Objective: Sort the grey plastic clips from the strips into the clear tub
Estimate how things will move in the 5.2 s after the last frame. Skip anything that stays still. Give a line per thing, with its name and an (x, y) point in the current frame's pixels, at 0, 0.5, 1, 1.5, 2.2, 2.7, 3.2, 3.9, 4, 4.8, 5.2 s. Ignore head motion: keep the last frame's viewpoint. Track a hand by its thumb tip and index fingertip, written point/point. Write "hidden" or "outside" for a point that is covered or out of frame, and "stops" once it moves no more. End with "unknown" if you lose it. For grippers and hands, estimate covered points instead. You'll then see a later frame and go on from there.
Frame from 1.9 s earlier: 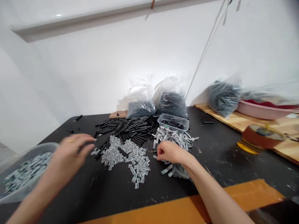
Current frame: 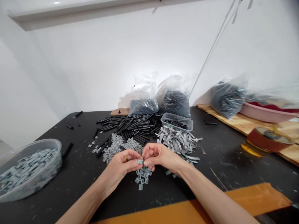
grey strip: (142, 162) (146, 161) (142, 163) (140, 159) (139, 158) (139, 156) (136, 155) (137, 160) (137, 161) (140, 154) (140, 154)
grey plastic clip: (140, 162) (141, 161) (140, 163) (139, 159) (139, 158) (139, 158) (135, 155) (138, 160) (138, 161) (140, 154) (140, 154)
left hand: (141, 161)/(141, 158) (141, 159)/(139, 157) (140, 160)/(138, 158) (138, 158)/(136, 156) (138, 157)/(132, 159) (139, 157)/(135, 159) (135, 153)/(132, 153) (140, 160)/(139, 157) (139, 158)/(135, 156) (140, 155)/(139, 154) (140, 156)/(140, 154)
right hand: (145, 165)/(144, 158) (145, 159)/(143, 158) (147, 164)/(144, 164) (144, 159)/(144, 161) (140, 154)/(143, 158) (141, 158)/(139, 156) (142, 159)/(142, 159) (141, 162)/(139, 161) (141, 161)/(138, 160) (141, 156)/(142, 153) (141, 156)/(143, 153)

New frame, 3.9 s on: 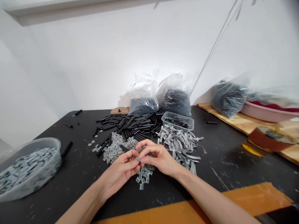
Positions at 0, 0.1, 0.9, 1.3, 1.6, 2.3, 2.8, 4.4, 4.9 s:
grey strip: (138, 159) (138, 160) (141, 153) (141, 153) (139, 155) (139, 158) (141, 157) hidden hidden
grey plastic clip: (139, 159) (139, 160) (141, 153) (141, 153) (139, 155) (139, 158) (141, 157) hidden hidden
grey strip: hidden hidden hidden hidden hidden hidden hidden (158, 149) (150, 148)
right hand: (142, 161)/(140, 160) (142, 161)/(139, 159) (141, 155)/(143, 152) (141, 155)/(144, 152) (143, 155)/(146, 150) (143, 159)/(147, 153) (144, 159)/(146, 154) (163, 148)/(162, 150) (153, 148)/(153, 150)

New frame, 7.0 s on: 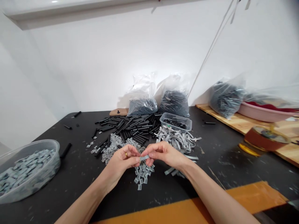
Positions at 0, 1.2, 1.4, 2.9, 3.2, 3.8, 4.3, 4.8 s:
grey strip: (145, 157) (144, 162) (144, 161) (139, 152) (144, 155) (141, 160) (143, 157) (140, 154)
left hand: (141, 159)/(138, 154) (142, 161)/(137, 158) (143, 160)/(136, 160) (140, 155)/(141, 154) (143, 159)/(143, 158) (144, 157)/(144, 156) (143, 158)/(145, 156) (143, 156)/(144, 153)
right hand: (149, 155)/(143, 156) (147, 163)/(146, 160) (147, 163)/(147, 160) (145, 158)/(144, 156) (143, 161)/(145, 154) (144, 162)/(144, 159) (144, 160)/(146, 154) (143, 155)/(146, 149)

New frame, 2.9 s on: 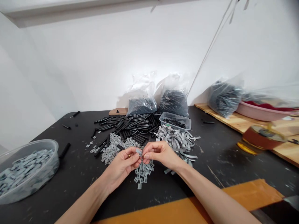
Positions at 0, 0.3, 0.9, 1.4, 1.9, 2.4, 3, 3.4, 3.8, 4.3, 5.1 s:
grey strip: (139, 152) (144, 154) (141, 159) (143, 156) (140, 154) (139, 154) (140, 154) (141, 155) (139, 153) (141, 154) hidden
right hand: (145, 157)/(144, 155) (143, 160)/(145, 153) (144, 161)/(144, 158) (144, 160)/(146, 154) (143, 154)/(146, 148) (144, 155)/(146, 148) (144, 156)/(150, 150) (144, 156)/(149, 151) (143, 154)/(139, 154) (142, 155)/(144, 156) (161, 145)/(154, 145)

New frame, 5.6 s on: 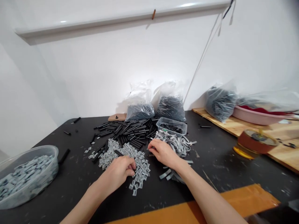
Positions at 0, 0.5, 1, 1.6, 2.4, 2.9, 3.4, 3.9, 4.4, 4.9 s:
grey strip: (150, 149) (144, 151) (139, 156) (140, 160) (141, 160) (140, 164) stops
grey plastic clip: hidden (135, 175) (136, 157) (139, 160) (139, 160) (139, 163) (140, 164) stops
left hand: (132, 171)/(134, 172) (132, 174)/(134, 178) (136, 156)/(137, 154) (139, 160)/(140, 157) (139, 159)/(140, 156) (139, 162)/(140, 159) (140, 163)/(141, 161) (140, 163)/(141, 161) (141, 163)/(138, 161) (140, 163)/(138, 162)
right hand: (153, 149)/(150, 151) (145, 149)/(145, 151) (140, 157)/(141, 158) (142, 161)/(143, 157) (142, 158)/(141, 155) (144, 164)/(141, 165) (143, 165)/(144, 162) (142, 167)/(142, 166) (143, 164)/(144, 162) (143, 166)/(143, 165)

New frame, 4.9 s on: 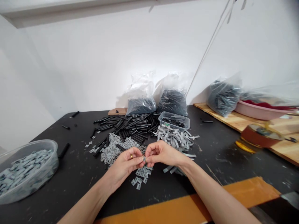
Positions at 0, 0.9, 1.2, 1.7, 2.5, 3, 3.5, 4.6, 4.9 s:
grey strip: (145, 160) (138, 149) (140, 148) (142, 145) (141, 153) stops
grey plastic clip: (144, 160) (143, 151) (142, 155) (142, 150) (141, 154) stops
left hand: (144, 158)/(141, 157) (137, 151)/(138, 146) (140, 151)/(139, 151) (140, 150)/(139, 150) (142, 153)/(141, 152) (144, 154)/(143, 154) (143, 155)/(143, 153) (143, 155)/(145, 152) (144, 157)/(145, 154)
right hand: (146, 161)/(147, 159) (146, 152)/(146, 153) (144, 156)/(145, 157) (144, 152)/(144, 147) (146, 156)/(142, 154) (144, 157)/(145, 153) (143, 156)/(146, 148) (145, 156)/(148, 150) (146, 158)/(149, 150)

